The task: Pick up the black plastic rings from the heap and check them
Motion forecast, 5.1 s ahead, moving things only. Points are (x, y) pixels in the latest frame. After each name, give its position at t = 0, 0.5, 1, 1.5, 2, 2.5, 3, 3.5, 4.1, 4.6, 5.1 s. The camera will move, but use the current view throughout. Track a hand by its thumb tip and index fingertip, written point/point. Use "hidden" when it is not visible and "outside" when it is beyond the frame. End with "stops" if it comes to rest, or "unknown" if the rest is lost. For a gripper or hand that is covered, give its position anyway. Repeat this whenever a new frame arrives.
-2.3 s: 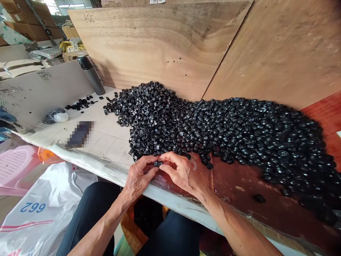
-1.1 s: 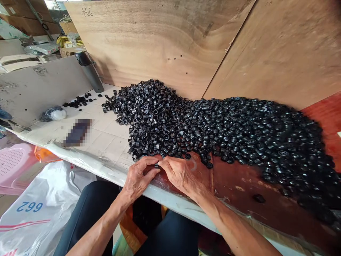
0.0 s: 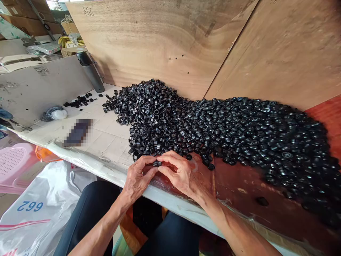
black plastic ring: (157, 164) (157, 166) (157, 168) (156, 163) (156, 164) (158, 167) (163, 181) stops
black plastic ring: hidden hidden hidden hidden hidden hidden hidden (150, 167) (150, 163) (155, 161) (157, 162)
right hand: (161, 165)/(157, 163) (162, 164)/(158, 163) (163, 162)/(159, 166) (160, 164)/(165, 176) (164, 165)/(161, 168) (162, 166)/(160, 169) (171, 164)/(167, 158) (162, 168)/(157, 167) (166, 159)/(160, 159) (163, 163)/(157, 159) (163, 163)/(159, 155)

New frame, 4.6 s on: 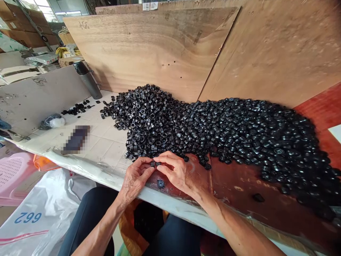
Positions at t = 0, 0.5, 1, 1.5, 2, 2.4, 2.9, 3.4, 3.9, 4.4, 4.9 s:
right hand: (160, 166)/(154, 162) (160, 165)/(156, 158) (160, 168)/(152, 164) (160, 165)/(158, 168) (159, 165)/(158, 168) (159, 164)/(156, 157) (159, 163)/(157, 167) (157, 165)/(157, 167) (159, 166)/(156, 166) (158, 165)/(156, 166) (158, 164)/(157, 161)

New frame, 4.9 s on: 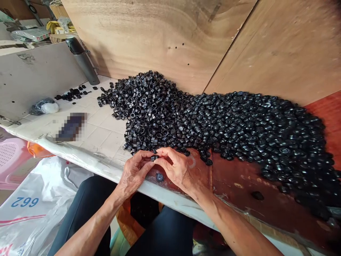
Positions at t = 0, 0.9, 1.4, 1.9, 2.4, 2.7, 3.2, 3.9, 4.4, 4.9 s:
black plastic ring: (159, 177) (159, 177) (159, 177) (159, 177) (157, 178) (146, 187) hidden hidden hidden hidden
black plastic ring: (153, 157) (154, 160) (153, 158) (154, 159) (147, 175) (141, 187) hidden hidden hidden hidden
black plastic ring: hidden hidden hidden hidden hidden hidden (132, 155) (135, 160) stops
left hand: (154, 162)/(154, 157) (154, 162)/(155, 157) (152, 161)/(152, 156) (150, 163)/(154, 157) (150, 173)/(155, 168) (142, 189)/(148, 182) (132, 159)/(134, 155) (136, 162)/(138, 159) (136, 162)/(137, 157) (136, 166)/(137, 158)
right hand: (157, 158)/(156, 154) (160, 155)/(155, 157) (155, 161)/(160, 167) (157, 161)/(156, 162) (160, 178)/(158, 173) (151, 192)/(148, 187) (169, 157)/(169, 154) (157, 164)/(156, 158) (151, 165)/(151, 159) (140, 166)/(139, 161)

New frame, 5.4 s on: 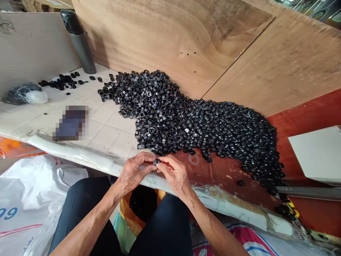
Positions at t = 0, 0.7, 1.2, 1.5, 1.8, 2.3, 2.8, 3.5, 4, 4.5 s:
black plastic ring: (156, 162) (154, 161) (153, 160) (157, 166) (168, 171) stops
black plastic ring: hidden hidden hidden hidden hidden (156, 160) (166, 159) stops
left hand: (154, 167)/(155, 162) (154, 165)/(154, 161) (154, 164)/(153, 160) (155, 168)/(158, 166) (163, 160)/(164, 161) (162, 160)/(162, 161) (166, 162)/(166, 157) (163, 162)/(166, 160) (162, 161)/(162, 158) (163, 162)/(163, 160)
right hand: (159, 164)/(157, 162) (159, 162)/(159, 171) (157, 164)/(158, 162) (161, 164)/(162, 168) (177, 155)/(175, 150) (171, 162)/(172, 158) (169, 161)/(171, 154) (169, 156)/(168, 167) (168, 161)/(169, 172) (168, 160)/(167, 159)

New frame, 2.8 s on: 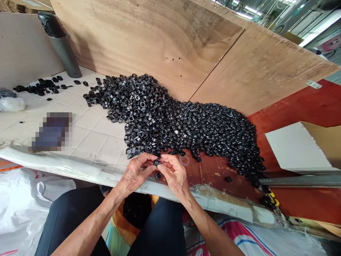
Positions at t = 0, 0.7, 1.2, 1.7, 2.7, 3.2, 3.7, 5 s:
black plastic ring: (157, 163) (154, 164) (154, 162) (154, 164) (156, 167) (158, 171) hidden (164, 175)
black plastic ring: hidden hidden hidden hidden hidden hidden (159, 160) (153, 158)
left hand: (156, 166)/(157, 161) (153, 166)/(156, 164) (152, 166)/(152, 163) (153, 167)/(153, 165) (150, 169)/(156, 166) (151, 178)/(159, 175) (158, 162)/(162, 160) (155, 161)/(155, 155)
right hand: (159, 165)/(161, 158) (159, 160)/(159, 171) (158, 165)/(160, 176) (158, 164)/(157, 163) (154, 171)/(157, 176) (156, 173)/(158, 176) (170, 160)/(167, 157) (164, 165)/(162, 161)

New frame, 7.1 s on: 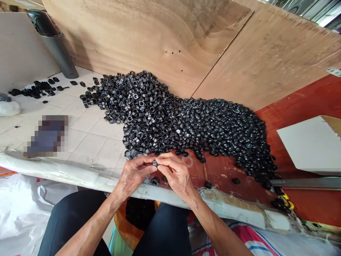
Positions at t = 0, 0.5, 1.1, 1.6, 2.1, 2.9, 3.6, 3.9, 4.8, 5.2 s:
black plastic ring: (155, 164) (155, 163) (154, 163) (156, 163) (155, 163) (153, 162) (155, 163) (158, 171) (150, 221) hidden
left hand: (158, 167)/(156, 162) (157, 167)/(155, 163) (156, 168)/(156, 164) (156, 169)/(158, 165) (156, 168)/(155, 164) (155, 165)/(154, 161) (156, 167)/(155, 163) (158, 177)/(155, 171) (146, 229)/(152, 221) (155, 183)/(159, 181)
right hand: (160, 165)/(154, 165) (159, 163)/(159, 161) (158, 162)/(162, 171) (159, 166)/(159, 165) (160, 165)/(156, 163) (160, 159)/(155, 165) (161, 164)/(158, 166) (161, 178)/(159, 175) (161, 211)/(160, 209) (166, 188)/(161, 182)

